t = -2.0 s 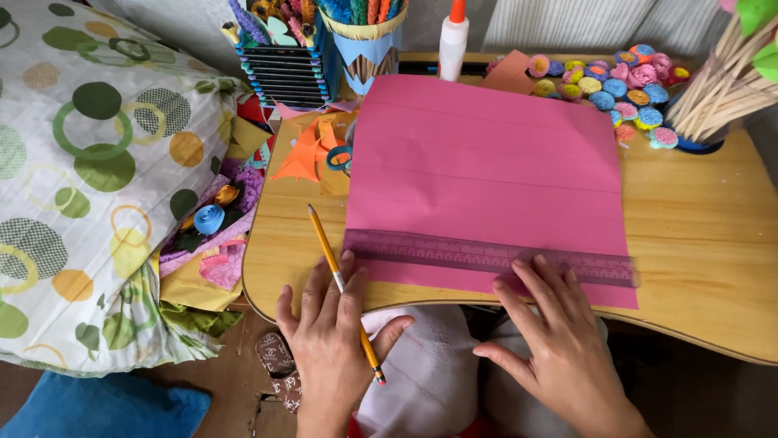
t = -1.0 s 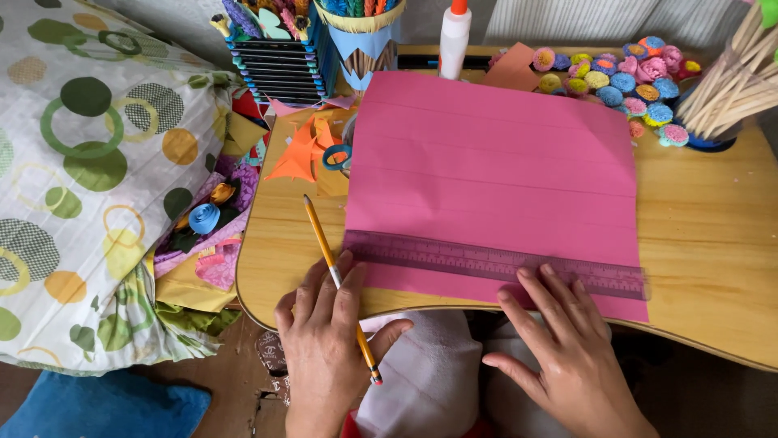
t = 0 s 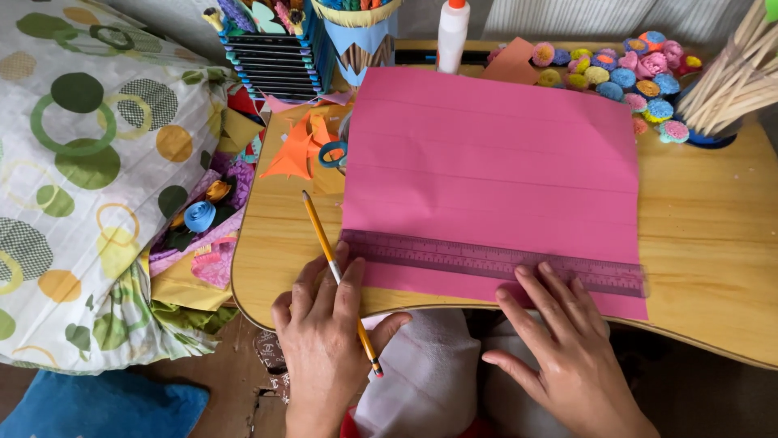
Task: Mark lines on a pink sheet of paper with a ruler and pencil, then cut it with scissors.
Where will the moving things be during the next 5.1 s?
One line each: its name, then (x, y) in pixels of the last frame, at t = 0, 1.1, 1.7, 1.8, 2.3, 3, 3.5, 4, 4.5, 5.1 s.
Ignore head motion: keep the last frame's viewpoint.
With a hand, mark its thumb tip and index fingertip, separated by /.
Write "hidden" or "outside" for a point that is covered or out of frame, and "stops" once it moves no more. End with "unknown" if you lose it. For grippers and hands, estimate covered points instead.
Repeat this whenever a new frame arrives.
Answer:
left hand: (410, 313)/(358, 262) (412, 304)/(363, 257) (412, 306)/(363, 257) (412, 306)/(363, 258) (409, 309)/(361, 259) (406, 303)/(359, 262) (397, 304)/(360, 256) (365, 307)/(357, 258) (363, 300)/(357, 258) (396, 318)/(355, 262)
right hand: (485, 356)/(499, 294) (480, 350)/(499, 293) (481, 351)/(498, 293) (481, 350)/(498, 294) (484, 351)/(499, 289) (489, 350)/(497, 291) (486, 349)/(497, 291) (486, 332)/(503, 267) (523, 255)/(493, 267) (538, 251)/(451, 248)

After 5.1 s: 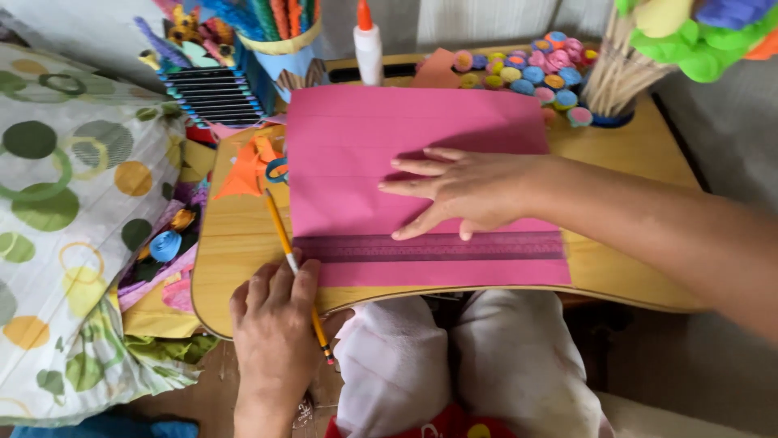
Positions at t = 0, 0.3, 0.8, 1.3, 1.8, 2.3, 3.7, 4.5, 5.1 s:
yellow pencil: (299, 276) (300, 279) (246, 273) (383, 268) (483, 267) (490, 266) (286, 253) (180, 240) (42, 219)
left hand: (355, 311)/(310, 263) (354, 312)/(310, 264) (283, 294)/(274, 256) (418, 286)/(412, 264) (511, 271)/(515, 254) (521, 271)/(522, 257) (327, 262)/(327, 262) (232, 261)/(232, 257) (93, 205)/(98, 239)
right hand: (477, 233)/(398, 239) (473, 230)/(382, 239) (469, 242)/(376, 242) (471, 264)/(380, 245) (447, 218)/(384, 246) (473, 231)/(385, 244) (471, 271)/(380, 249) (478, 246)/(381, 246) (474, 234)/(369, 237)

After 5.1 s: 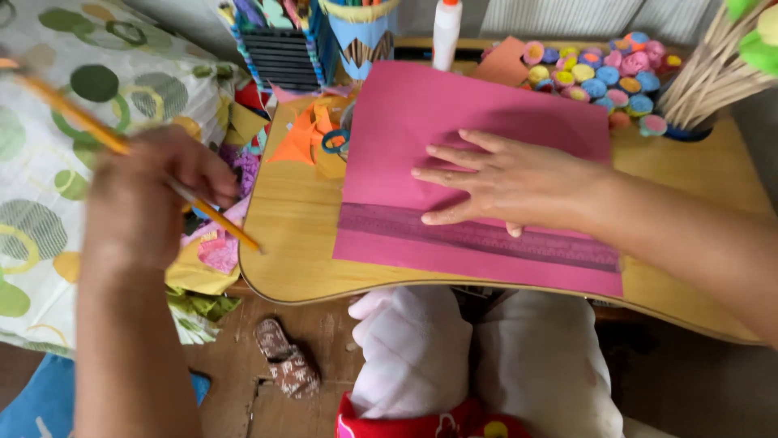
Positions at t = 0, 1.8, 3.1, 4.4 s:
pink sheet of paper: (479, 178) outside (645, 263) (643, 273)
transparent ruler: (479, 237) (489, 232) hidden (288, 222)
yellow pencil: (134, 156) (417, 215) (321, 161) hidden
left hand: (177, 149)/(179, 183) (400, 257)/(397, 237) (292, 212)/(303, 181) (457, 55)/(429, 56)
right hand: (524, 230)/(423, 218) outside (737, 292)/(756, 258) (721, 333)/(735, 284)

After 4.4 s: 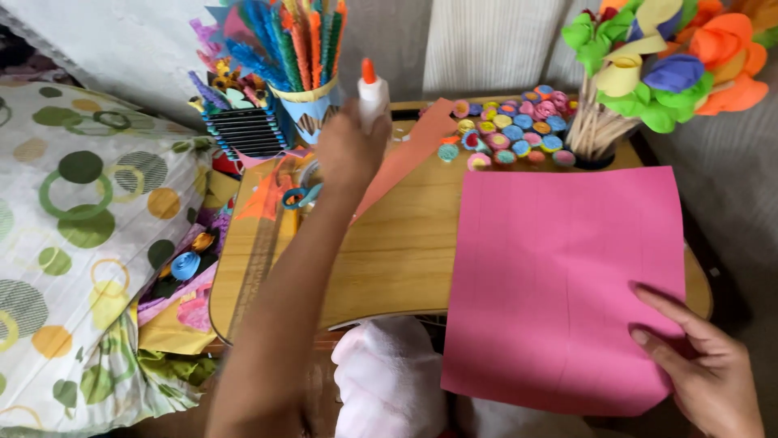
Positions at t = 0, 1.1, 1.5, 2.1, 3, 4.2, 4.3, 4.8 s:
pink sheet of paper: (565, 287) (452, 158) (449, 170) (455, 165) (456, 157) (470, 128) (472, 125) (480, 119)
white glue bottle with orange cap: (372, 102) (223, 163) stops
blue-handled scissors: (300, 195) (300, 195) (300, 195) (322, 196) (318, 195) (397, 364) (389, 363) (338, 328)
left hand: (384, 118)/(363, 120) (235, 168)/(182, 161) (281, 173)/(264, 179) (322, 196)/(306, 184) (320, 216)/(303, 188) (416, 390)/(402, 352) (412, 390)/(391, 348) (371, 348)/(348, 305)
right hand: (636, 334)/(639, 289) (507, 181)/(508, 153) (503, 189)/(503, 160) (511, 186)/(516, 156) (511, 182)/(518, 150) (526, 177)/(538, 140) (528, 176)/(538, 139) (535, 164)/(548, 128)

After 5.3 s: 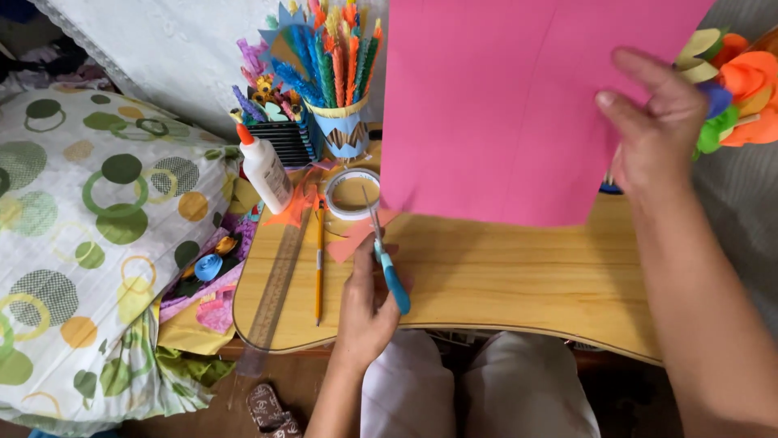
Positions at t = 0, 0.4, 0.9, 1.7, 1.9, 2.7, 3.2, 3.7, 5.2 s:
pink sheet of paper: (517, 79) (505, 106) (469, 103) (526, 51) (560, 43) (575, 52) (573, 62) (573, 62) (570, 74)
blue-handled scissors: (384, 257) (404, 252) (395, 254) (401, 261) (418, 264) (421, 250) (422, 252) (423, 253) (421, 261)
left hand: (405, 282)/(385, 235) (418, 282)/(397, 233) (413, 277)/(391, 227) (423, 288)/(397, 232) (432, 293)/(413, 233) (434, 279)/(421, 218) (435, 280)/(424, 220) (436, 282)/(424, 221) (432, 291)/(426, 236)
right hand: (595, 95)/(625, 54) (583, 75)/(631, 3) (531, 99)/(530, 45) (612, 77)/outside (647, 75)/outside (652, 88)/outside (648, 95)/outside (649, 94)/outside (647, 105)/outside

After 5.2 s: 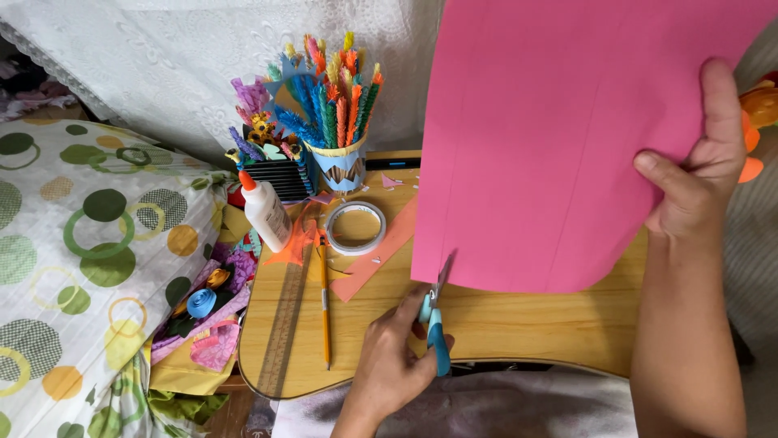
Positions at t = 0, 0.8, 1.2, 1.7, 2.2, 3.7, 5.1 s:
pink sheet of paper: (569, 128) (553, 129) (551, 130) (547, 130) (535, 140) (523, 146) (517, 162)
left hand: (447, 341)/(436, 284) (447, 336)/(438, 301) (445, 336)/(436, 295) (445, 337)/(436, 297) (447, 329)/(431, 315) (445, 324)/(427, 316) (438, 338)/(423, 330)
right hand: (642, 160)/(718, 69) (624, 166)/(696, 76) (623, 165)/(692, 76) (620, 166)/(688, 79) (606, 173)/(669, 85) (595, 184)/(650, 95) (596, 206)/(648, 121)

